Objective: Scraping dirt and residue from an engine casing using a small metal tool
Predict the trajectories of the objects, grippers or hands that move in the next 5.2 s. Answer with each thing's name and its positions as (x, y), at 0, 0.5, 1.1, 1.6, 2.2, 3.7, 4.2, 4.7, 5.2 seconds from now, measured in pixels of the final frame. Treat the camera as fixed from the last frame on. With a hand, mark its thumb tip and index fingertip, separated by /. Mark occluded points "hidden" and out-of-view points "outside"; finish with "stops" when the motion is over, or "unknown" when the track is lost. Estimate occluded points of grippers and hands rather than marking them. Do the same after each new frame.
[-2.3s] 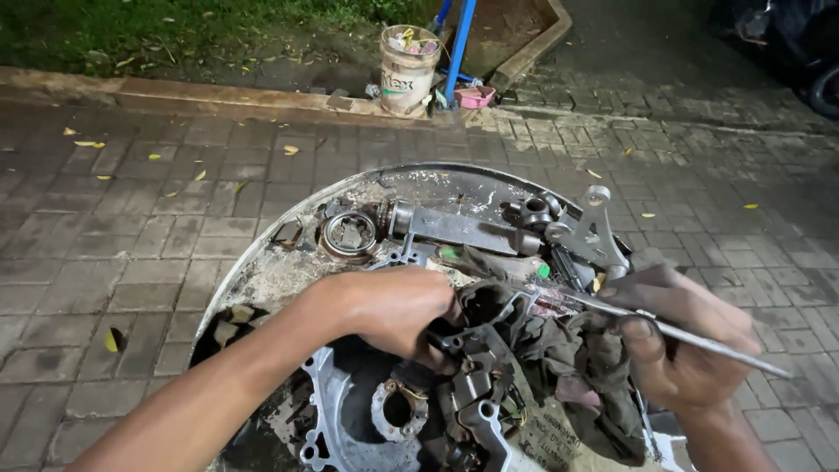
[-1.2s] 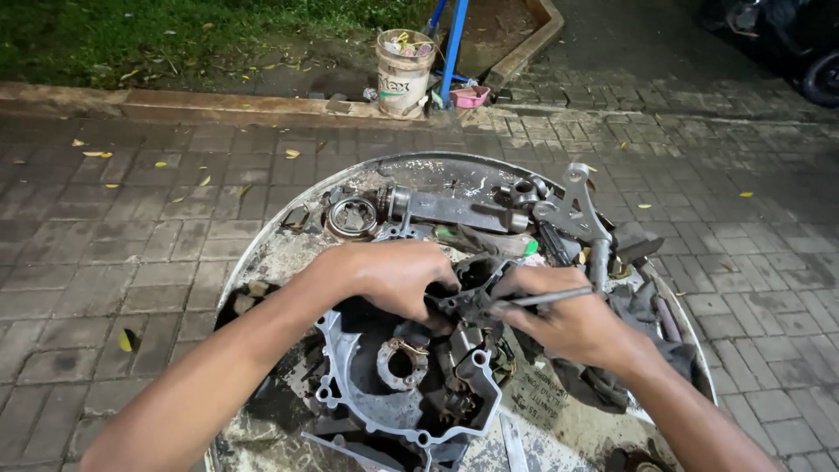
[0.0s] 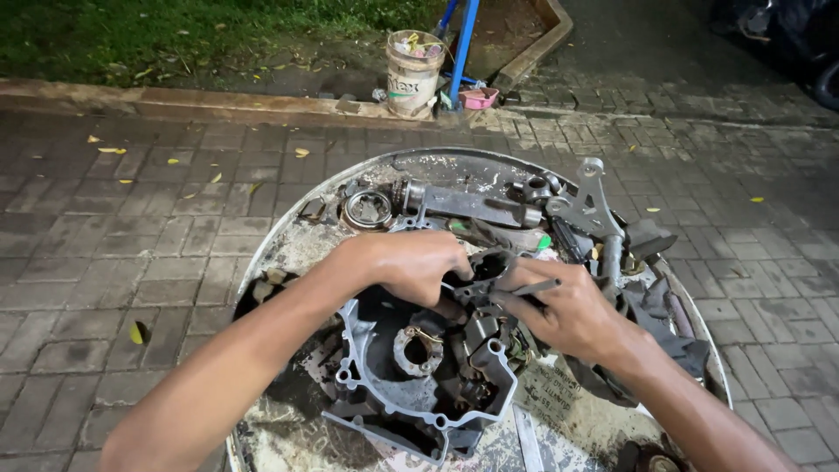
thin metal scraping tool: (516, 292) (515, 298) (519, 283) (514, 272) (514, 264) (514, 261) (511, 263) (697, 216) (687, 218)
left hand: (448, 322)/(445, 302) (450, 320)/(448, 299) (445, 317)/(442, 297) (444, 316)/(436, 292) (447, 313)/(439, 299) (452, 319)/(437, 301) (449, 316)/(440, 295) (454, 321)/(439, 296) (449, 325)/(422, 308)
right hand: (502, 304)/(503, 305) (498, 299)/(498, 303) (496, 293)/(501, 292) (496, 287)/(499, 284) (495, 283)/(498, 279) (487, 291)/(507, 299) (499, 281)/(510, 295) (716, 197)/(699, 206) (668, 202)/(674, 195)

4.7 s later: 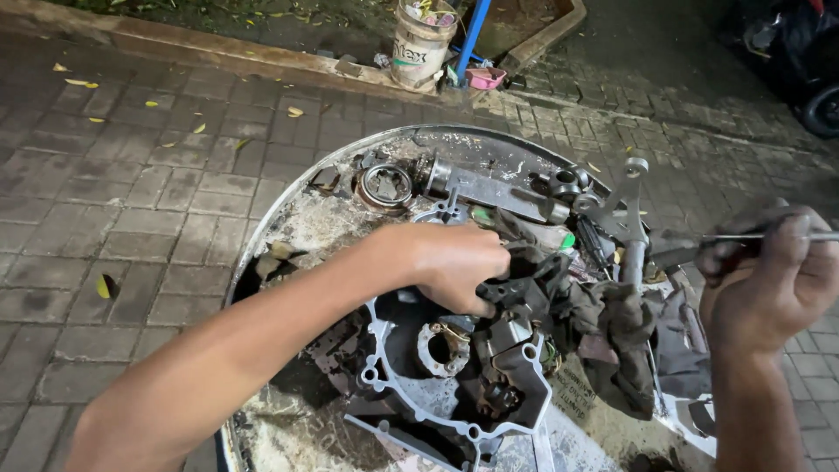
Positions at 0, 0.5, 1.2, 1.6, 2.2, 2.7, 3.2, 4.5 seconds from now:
grey metal engine casing: (452, 328) (456, 339) (448, 353) (447, 333) (462, 314) (460, 315) (449, 315) (446, 303)
thin metal scraping tool: (767, 237) (756, 239) (755, 255) (771, 252) (704, 235) (693, 222) (631, 234) (606, 267)
left hand: (486, 321)/(467, 291) (480, 325)/(451, 303) (470, 342)/(440, 312) (476, 323)/(449, 284) (509, 203)/(500, 194) (497, 229)/(484, 205) (510, 234)/(487, 231) (476, 245)/(475, 242)
right hand: (796, 220)/(770, 228) (737, 218)/(744, 212) (708, 225)/(701, 220) (724, 222)/(707, 224) (649, 244)/(646, 237) (648, 213)/(634, 209) (605, 231)/(596, 237) (571, 267)/(561, 264)

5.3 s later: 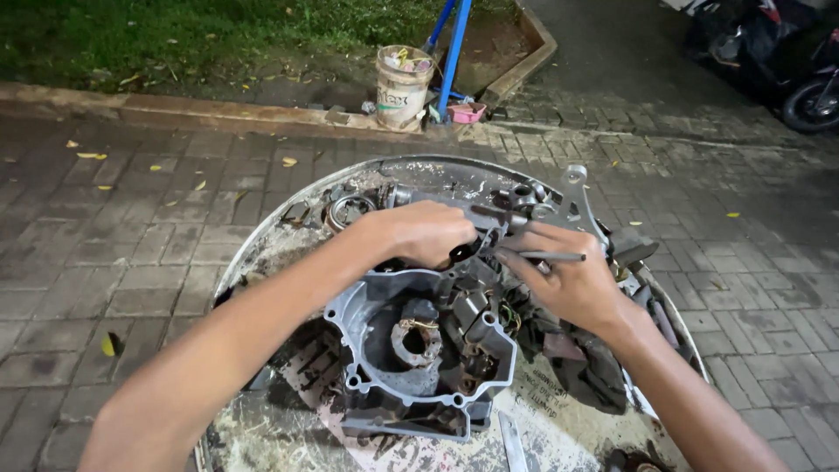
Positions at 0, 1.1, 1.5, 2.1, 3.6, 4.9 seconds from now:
thin metal scraping tool: (537, 254) (561, 241) (559, 244) (532, 258) (534, 253) (551, 227)
right hand: (501, 257)/(499, 256) (524, 255)/(525, 224) (523, 253)/(515, 247) (498, 259)/(497, 269) (497, 240)/(498, 241) (533, 231)/(528, 223)

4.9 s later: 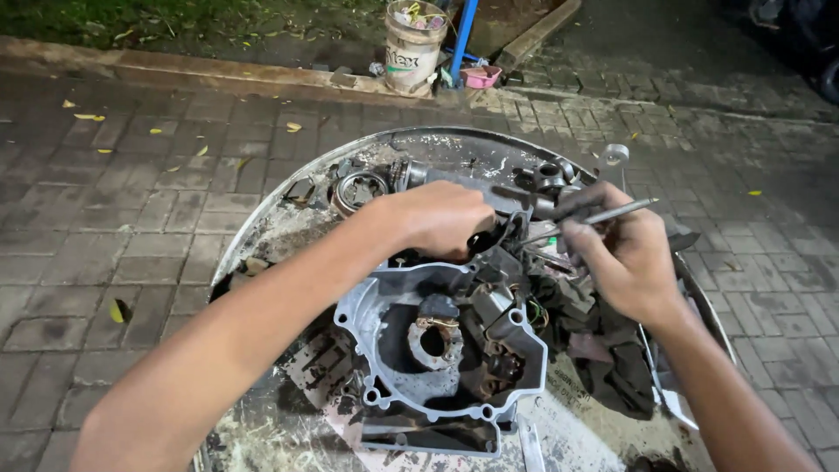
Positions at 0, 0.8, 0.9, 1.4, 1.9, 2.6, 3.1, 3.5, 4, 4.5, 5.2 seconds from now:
thin metal scraping tool: (589, 222) (572, 246) (547, 254) (565, 243) (580, 229) (556, 235) (575, 224) (540, 232) (547, 233) (553, 230) (542, 231)
right hand: (567, 226)/(561, 215) (546, 244)/(544, 246) (525, 254)/(529, 259) (535, 245)/(543, 241) (541, 234)/(539, 235) (525, 240)/(528, 243) (543, 232)/(539, 235) (515, 241)/(516, 241) (521, 244)/(520, 244) (517, 242)/(518, 236) (513, 237)/(515, 232)

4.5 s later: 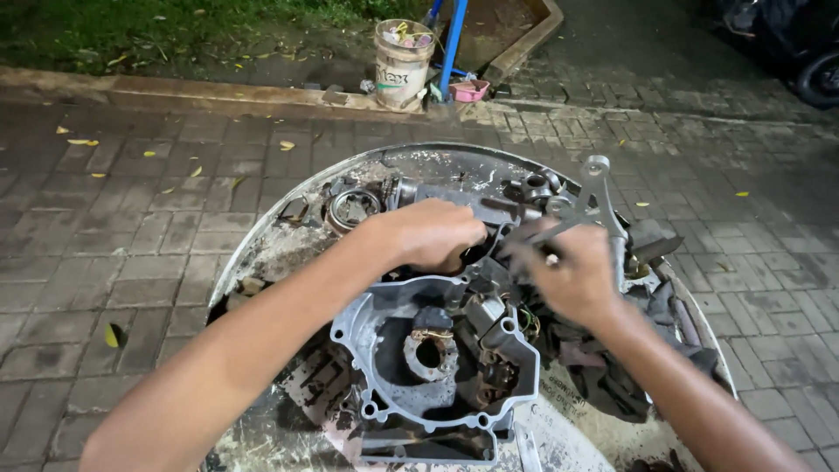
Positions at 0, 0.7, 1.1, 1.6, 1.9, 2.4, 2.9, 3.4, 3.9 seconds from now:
thin metal scraping tool: (541, 236) (531, 238) (547, 232) (576, 254) (568, 280) (553, 280) (568, 283) (549, 277) (565, 277)
left hand: (449, 264)/(446, 255) (451, 261)/(446, 253) (446, 268)/(449, 263) (431, 246)/(443, 258) (435, 249)/(445, 260) (439, 251)/(443, 260) (438, 250)/(444, 260) (437, 248)/(447, 257) (433, 244)/(441, 255)
right hand: (507, 250)/(508, 243) (504, 244)/(505, 240) (514, 242)/(508, 230) (579, 264)/(574, 249) (554, 287)/(560, 278) (558, 298)/(561, 278) (566, 284)/(554, 267) (546, 287)/(544, 276) (556, 276)/(555, 267)

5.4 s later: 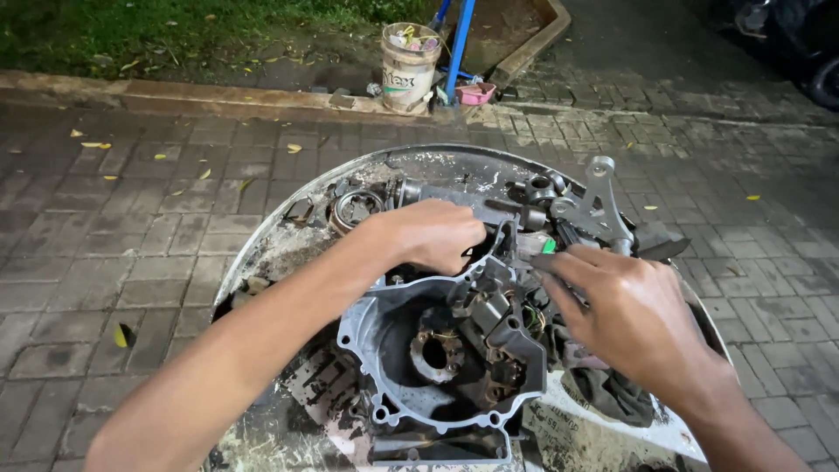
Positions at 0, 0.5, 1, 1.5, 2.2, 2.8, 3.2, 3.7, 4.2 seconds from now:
thin metal scraping tool: (558, 279) (562, 274) (572, 269) (555, 229) (546, 239) (550, 247) (542, 244) (550, 241) (553, 242)
left hand: (438, 249)/(448, 259) (441, 251)/(448, 259) (438, 247)/(445, 261) (478, 242)/(467, 249) (471, 247)/(454, 241) (468, 248)/(455, 246) (471, 245)/(454, 244) (466, 248)/(456, 243) (451, 263)/(456, 266)
right hand: (543, 283)/(533, 258) (547, 278)/(541, 258) (551, 268)/(542, 252) (532, 238)/(534, 223) (523, 256)/(528, 236) (532, 254)/(531, 238) (519, 256)/(522, 239) (530, 255)/(527, 231) (554, 262)/(543, 236)

